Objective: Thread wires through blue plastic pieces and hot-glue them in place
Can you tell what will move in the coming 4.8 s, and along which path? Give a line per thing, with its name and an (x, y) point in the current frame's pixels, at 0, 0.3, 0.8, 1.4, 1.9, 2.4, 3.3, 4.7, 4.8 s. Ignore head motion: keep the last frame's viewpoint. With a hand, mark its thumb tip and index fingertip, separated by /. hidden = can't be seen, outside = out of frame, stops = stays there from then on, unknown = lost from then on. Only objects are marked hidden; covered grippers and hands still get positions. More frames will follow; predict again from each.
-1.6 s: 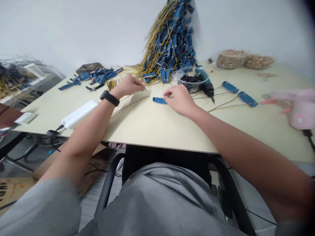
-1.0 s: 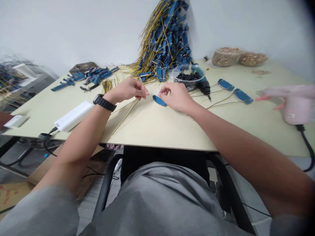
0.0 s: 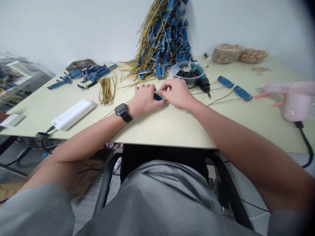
left hand: (167, 101)/(157, 95) (164, 107)/(158, 93) (167, 109)/(158, 98) (167, 109)/(159, 98) (165, 109)/(159, 98) (166, 109)/(159, 98) (166, 110)/(158, 97) (163, 110)/(158, 98) (163, 110)/(158, 99)

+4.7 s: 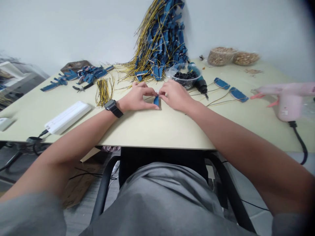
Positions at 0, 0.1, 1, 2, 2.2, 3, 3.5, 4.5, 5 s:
left hand: (162, 112)/(157, 100) (161, 112)/(156, 100) (160, 111)/(154, 101) (162, 113)/(157, 100) (161, 113)/(157, 99) (160, 113)/(155, 99) (159, 115)/(158, 91) (141, 96)/(141, 96) (138, 100)/(141, 100)
right hand: (160, 94)/(157, 98) (160, 95)/(158, 99) (162, 95)/(159, 100) (163, 96)/(158, 100) (162, 96)/(157, 100) (161, 98)/(157, 99) (162, 97)/(158, 99) (152, 94)/(150, 96) (148, 98)/(150, 100)

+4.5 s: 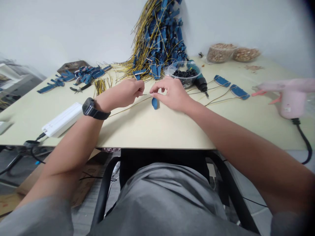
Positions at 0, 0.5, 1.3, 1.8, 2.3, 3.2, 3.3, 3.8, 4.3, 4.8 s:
yellow and black wire pair: (127, 108) (125, 109) (147, 103) hidden hidden hidden hidden hidden hidden hidden
left hand: (139, 96)/(139, 96) (137, 100)/(140, 100) (157, 108)/(152, 104) (155, 103)/(152, 104) stops
right hand: (151, 93)/(148, 95) (147, 98)/(149, 99) (159, 103)/(160, 103) (157, 104)/(158, 104) (156, 104)/(159, 105) (156, 105)/(159, 107) (155, 107)/(158, 107) (157, 105)/(158, 108) (159, 101)/(158, 106) (159, 101)/(158, 107)

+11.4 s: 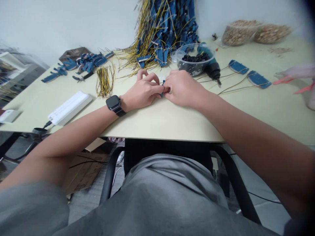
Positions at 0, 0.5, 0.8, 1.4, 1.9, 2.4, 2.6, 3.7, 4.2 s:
left hand: (162, 94)/(164, 96) (161, 92)/(164, 97) (161, 93)/(164, 96) (163, 95)/(160, 96) (161, 93)/(160, 97) (158, 94)/(158, 96) (158, 95)/(159, 95) (160, 101)/(158, 94) (160, 101)/(158, 94)
right hand: (164, 93)/(164, 98) (165, 94)/(165, 99) (166, 93)/(165, 98) (165, 94)/(162, 99) (164, 95)/(164, 100) (165, 94)/(164, 99) (164, 93)/(162, 99) (173, 87)/(169, 86) (170, 88)/(167, 88)

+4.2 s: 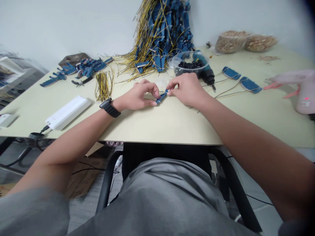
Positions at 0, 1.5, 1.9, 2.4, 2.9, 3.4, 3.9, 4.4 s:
blue plastic piece: (162, 97) (162, 95) (150, 97) (148, 99) (150, 94) (153, 93) (156, 92) (157, 90)
yellow and black wire pair: (161, 91) (151, 121) (158, 128) (157, 130) (159, 129) (178, 130) (180, 129) (180, 128)
yellow and black wire pair: (149, 99) (146, 119) (152, 129) (153, 130) (156, 129) (160, 132) (164, 131) (166, 132)
left hand: (158, 105)/(156, 98) (150, 86)/(150, 89) (143, 95)/(155, 98) (141, 107)/(156, 94) (145, 105)/(156, 95) (151, 100)/(158, 88) (156, 99)/(155, 86) (158, 103)/(153, 86)
right hand: (168, 92)/(164, 92) (164, 96)/(167, 98) (151, 95)/(150, 97) (151, 91)/(148, 91) (147, 97)/(156, 102) (153, 99)/(159, 99) (161, 97)/(161, 98) (159, 94)/(161, 95)

